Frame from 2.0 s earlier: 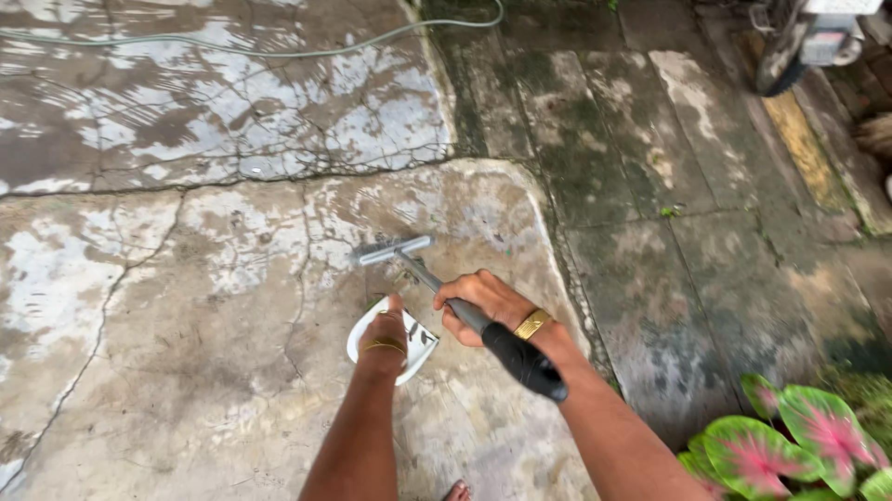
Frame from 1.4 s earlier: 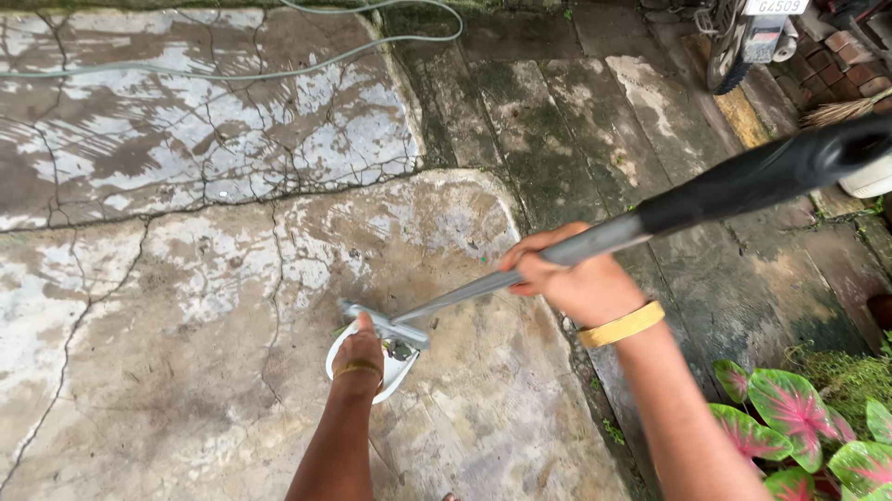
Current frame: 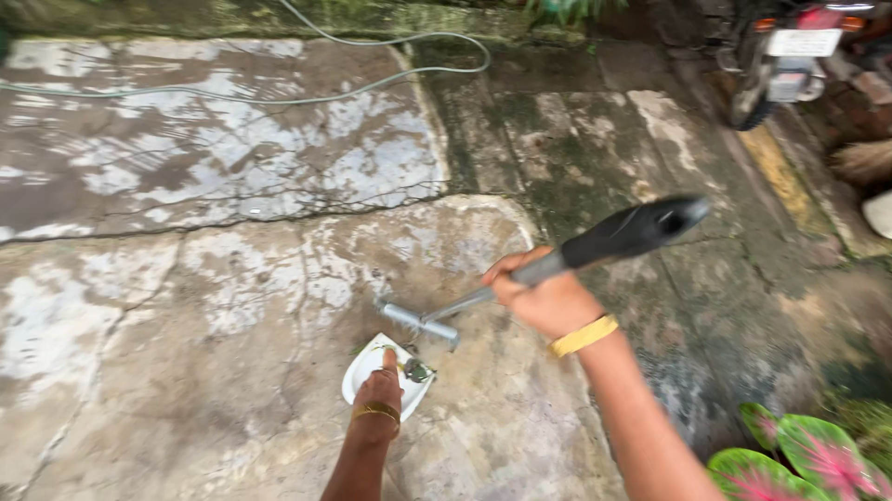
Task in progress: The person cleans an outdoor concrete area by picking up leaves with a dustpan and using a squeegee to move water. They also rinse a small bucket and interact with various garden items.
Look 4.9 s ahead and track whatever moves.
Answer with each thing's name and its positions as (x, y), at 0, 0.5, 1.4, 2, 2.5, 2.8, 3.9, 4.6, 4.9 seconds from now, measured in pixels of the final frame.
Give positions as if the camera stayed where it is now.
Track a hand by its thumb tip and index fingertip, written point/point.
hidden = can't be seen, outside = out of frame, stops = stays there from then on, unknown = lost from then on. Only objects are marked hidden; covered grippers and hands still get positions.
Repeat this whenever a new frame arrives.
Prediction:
grey long-handled broom with black grip: (509, 283) (439, 297) (557, 329) (483, 356) (504, 323) (502, 292) (395, 376) (509, 351) (445, 378)
white long-handled dustpan: (387, 377) (390, 377) (366, 384) (359, 389) (392, 378) (381, 392) (333, 400) (320, 399) (339, 396)
left hand: (397, 390)/(388, 361) (391, 386)/(383, 359) (399, 393)/(397, 353) (389, 401)/(393, 353) (384, 387)/(382, 360) (347, 400)/(341, 360) (349, 392)/(337, 355) (335, 400)/(333, 361) (337, 406)/(338, 372)
right hand: (501, 287)/(488, 291) (447, 323)/(438, 320) (564, 320)/(562, 320) (466, 346)/(457, 355) (492, 313)/(491, 311) (500, 282)/(496, 285) (382, 379)/(380, 377) (497, 343)/(496, 343) (434, 369)/(438, 368)

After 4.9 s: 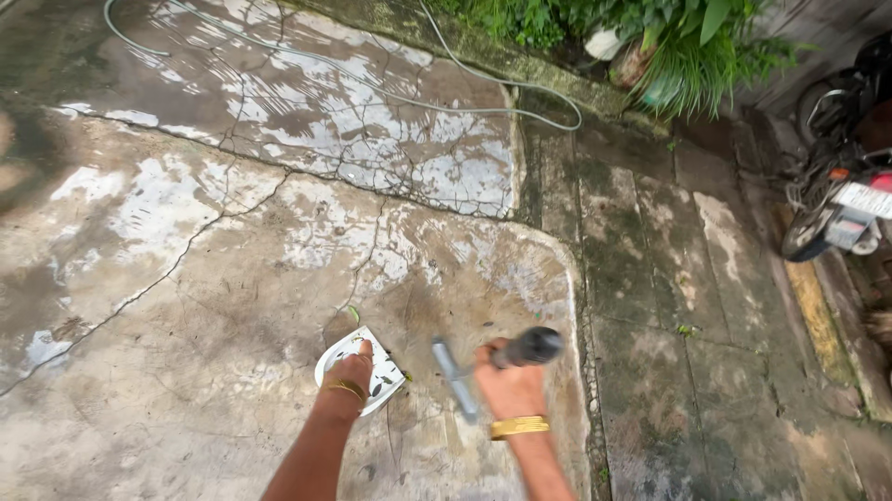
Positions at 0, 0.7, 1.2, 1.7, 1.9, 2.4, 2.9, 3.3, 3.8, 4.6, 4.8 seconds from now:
grey long-handled broom with black grip: (491, 362) (530, 300) (494, 297) (500, 312) (467, 339) (450, 405) (354, 201) (335, 308) outside (295, 416) (264, 435)
white long-handled dustpan: (360, 372) (357, 371) (401, 392) (436, 415) (406, 422) (349, 466) (332, 472) (351, 458) outside outside outside
left hand: (357, 380)/(362, 349) (357, 379)/(339, 347) (395, 403)/(363, 377) (417, 429)/(377, 409) (407, 437)/(365, 419) (347, 486)/(292, 497) outside outside (348, 486)/(328, 497) outside outside
right hand: (484, 351)/(484, 353) (529, 292)/(517, 298) (498, 308)/(488, 307) (499, 327)/(497, 323) (475, 378)/(472, 375) (435, 410)/(435, 413) (333, 193)/(344, 200) (318, 323)/(321, 322) outside (286, 423)/(292, 417) (257, 440)/(259, 434)

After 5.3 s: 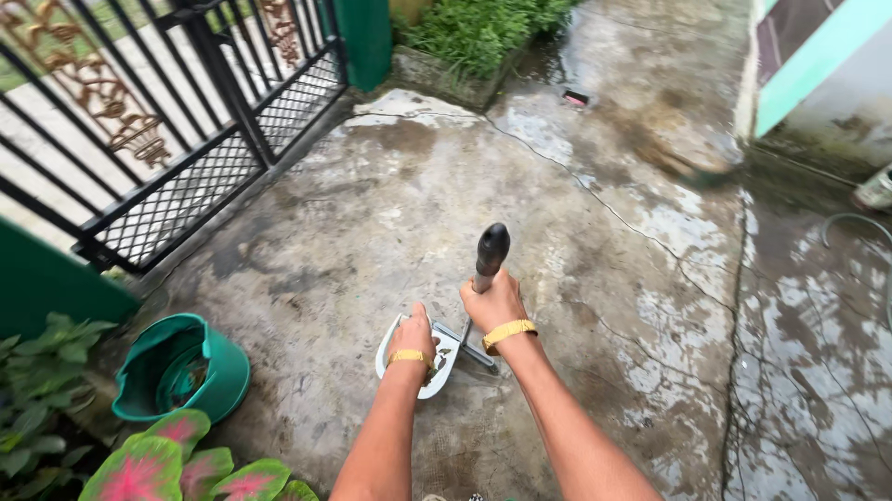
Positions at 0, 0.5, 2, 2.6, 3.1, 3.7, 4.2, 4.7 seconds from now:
grey long-handled broom with black grip: (475, 299) (460, 257) (228, 142) (104, 43) outside outside outside outside
white long-handled dustpan: (417, 355) (399, 342) (211, 219) (74, 80) outside outside outside (12, 137)
left hand: (434, 343)/(418, 322) (429, 308)/(406, 293) (106, 105)/(110, 129) outside (29, 181)/(44, 195) (70, 213)/(72, 235) (32, 237)/(67, 264) (19, 250)/(55, 274)
right hand: (471, 284)/(478, 290) (451, 246)/(462, 255) (194, 121)/(216, 117) (54, 17)/(85, 18) outside outside outside/(7, 141) outside/(17, 146)

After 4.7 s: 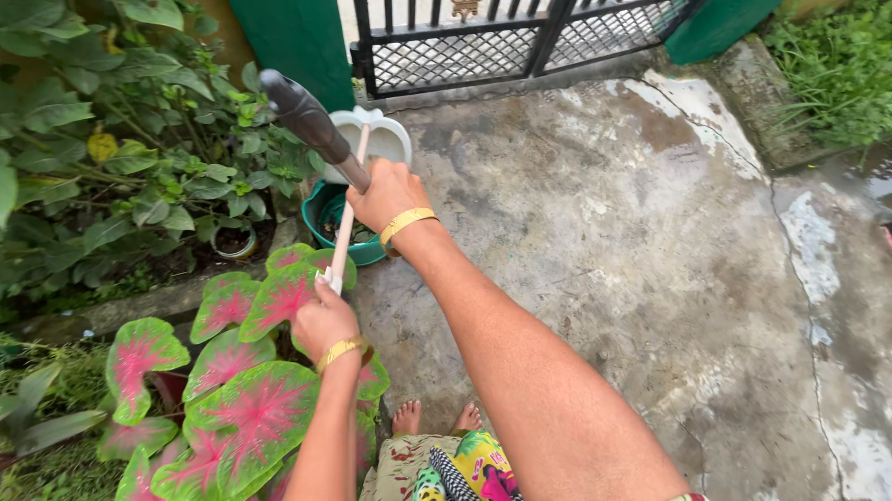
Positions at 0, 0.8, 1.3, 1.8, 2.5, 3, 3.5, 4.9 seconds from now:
grey long-handled broom with black grip: (355, 178) (392, 192) (440, 186) (438, 238) (382, 267) (421, 278) (480, 349) outside
white long-handled dustpan: (364, 150) (384, 202) (428, 186) (443, 222) (382, 214) (373, 246) (449, 357) outside
left hand: (321, 279)/(331, 302) (341, 284)/(344, 315) (374, 271)/(369, 302) (366, 339)/(365, 368) (319, 389)/(329, 412) (320, 335)/(288, 349) (446, 360)/(420, 353) outside
right hand: (352, 191)/(373, 182) (388, 211)/(404, 201) (434, 201)/(454, 198) (429, 253)/(453, 248) (384, 287)/(400, 273) (403, 283)/(422, 282) (466, 348)/(476, 356) outside

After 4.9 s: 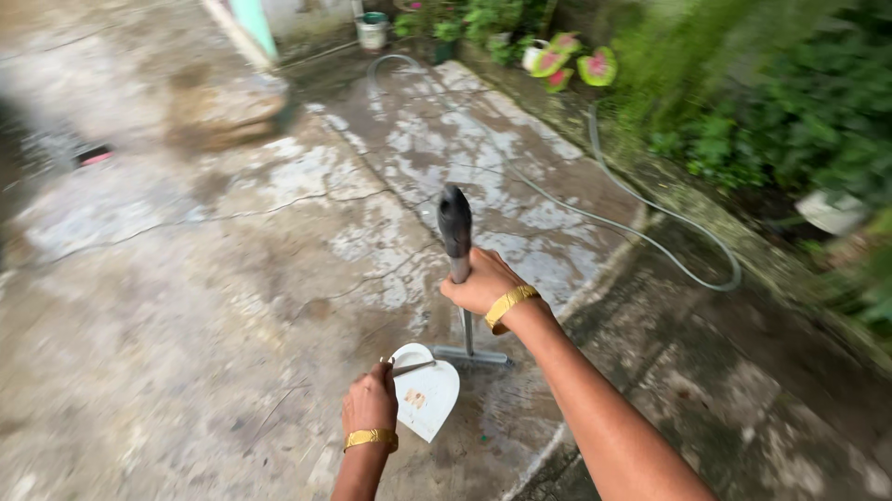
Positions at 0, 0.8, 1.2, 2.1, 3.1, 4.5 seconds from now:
grey long-handled broom with black grip: (463, 289) (536, 308) (465, 297) (519, 313) (520, 277) (790, 275)
white long-handled dustpan: (421, 392) (428, 408) (361, 401) (488, 429) hidden hidden
left hand: (387, 370)/(385, 367) (342, 434)/(353, 435) (312, 409)/(320, 413) (533, 270)/(532, 275) (483, 258)/(506, 268) (744, 290)/(722, 281)
right hand: (448, 283)/(466, 286) (527, 302)/(531, 307) (458, 294)/(461, 303) (581, 254)/(567, 245) (562, 267)/(551, 287) (881, 250)/(889, 275)

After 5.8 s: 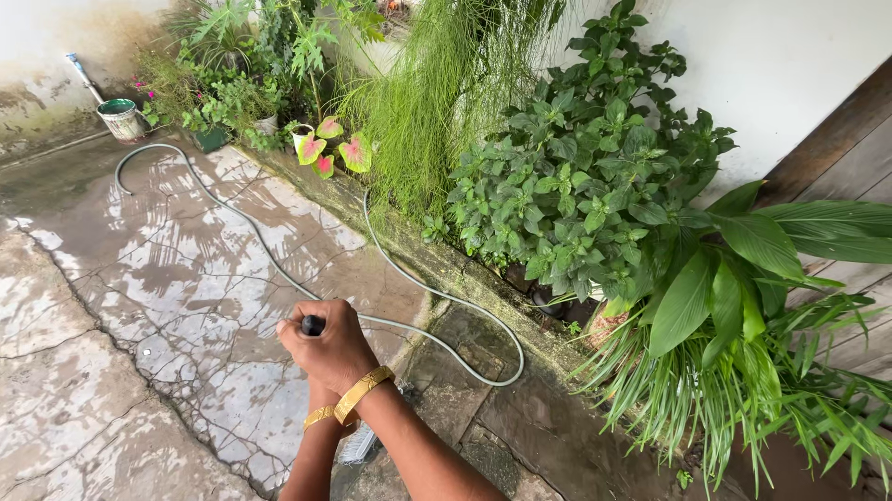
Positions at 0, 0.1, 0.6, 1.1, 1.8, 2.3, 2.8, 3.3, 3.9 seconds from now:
grey long-handled broom with black grip: (332, 376) (332, 375) (331, 365) (332, 367) (336, 361) (349, 361) (359, 334) (185, 426) (237, 420)
left hand: (344, 337)/(350, 330) (343, 337)/(350, 330) (342, 333)/(353, 322) (337, 325)/(351, 319) (353, 329)/(350, 317) (374, 337)/(360, 321) (378, 327)/(373, 339) (213, 379)/(215, 370) (279, 365)/(273, 356)
right hand: (280, 325)/(297, 343) (281, 322)/(296, 339) (283, 312)/(296, 328) (285, 314)/(298, 332) (290, 304)/(302, 325) (301, 301)/(319, 321) (306, 306)/(331, 322) (50, 419)/(101, 415) (75, 389)/(99, 393)

